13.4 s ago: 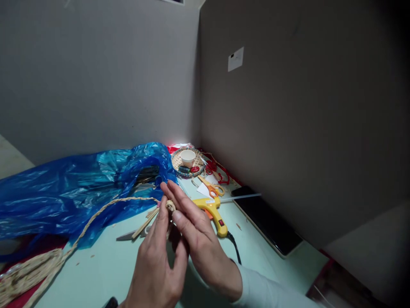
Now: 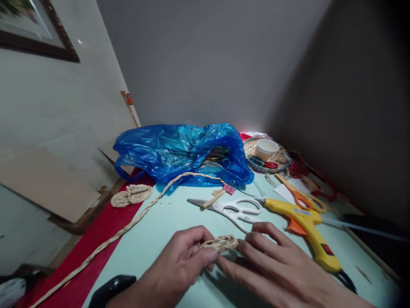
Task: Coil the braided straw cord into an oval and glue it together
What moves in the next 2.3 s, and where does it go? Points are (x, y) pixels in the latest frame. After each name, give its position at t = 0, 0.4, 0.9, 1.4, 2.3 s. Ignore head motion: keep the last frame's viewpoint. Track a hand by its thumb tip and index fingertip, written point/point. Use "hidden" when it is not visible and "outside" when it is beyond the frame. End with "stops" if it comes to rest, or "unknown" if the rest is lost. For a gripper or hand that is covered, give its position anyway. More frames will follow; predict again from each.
braided straw cord: (219, 244) (218, 245) (222, 248) (217, 239) (207, 223)
left hand: (221, 247)/(213, 257) (220, 247)/(206, 259) (216, 247)/(207, 264) (217, 238)/(208, 257) (211, 227)/(201, 242)
right hand: (251, 273)/(218, 256) (248, 276)/(215, 260) (243, 278)/(211, 263) (240, 271)/(208, 256) (245, 256)/(211, 246)

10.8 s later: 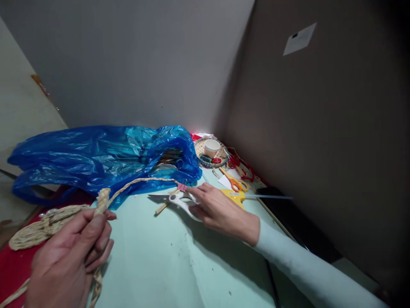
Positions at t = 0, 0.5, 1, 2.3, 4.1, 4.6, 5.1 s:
braided straw cord: hidden (115, 206) (144, 215) (165, 226) hidden (126, 205) (135, 208)
white-handled scissors: (179, 200) (163, 196) stops
yellow hot glue gun: (234, 197) (234, 197) (234, 197) (234, 197) (238, 189) (216, 179) (204, 222)
right hand: (193, 205)/(185, 194) (185, 224)/(185, 222) outside (174, 225)/(168, 236) (243, 200)/(246, 202) (200, 204)/(197, 203) (189, 245)/(181, 236)

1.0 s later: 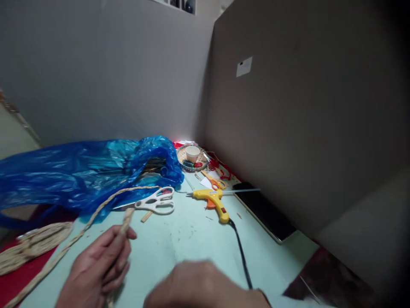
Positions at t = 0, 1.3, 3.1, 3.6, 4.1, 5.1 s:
braided straw cord: (127, 220) (147, 228) hidden (110, 214) (118, 216) (123, 220)
yellow hot glue gun: (213, 199) (213, 199) (213, 188) (189, 181) (181, 219) (178, 223)
left hand: (127, 229)/(128, 239) (142, 232)/(143, 228) unknown
right hand: outside/(141, 305) (155, 224)/(150, 235) (216, 197)/(220, 198) (173, 202)/(174, 203) (167, 238)/(161, 232) (169, 223)/(161, 237)

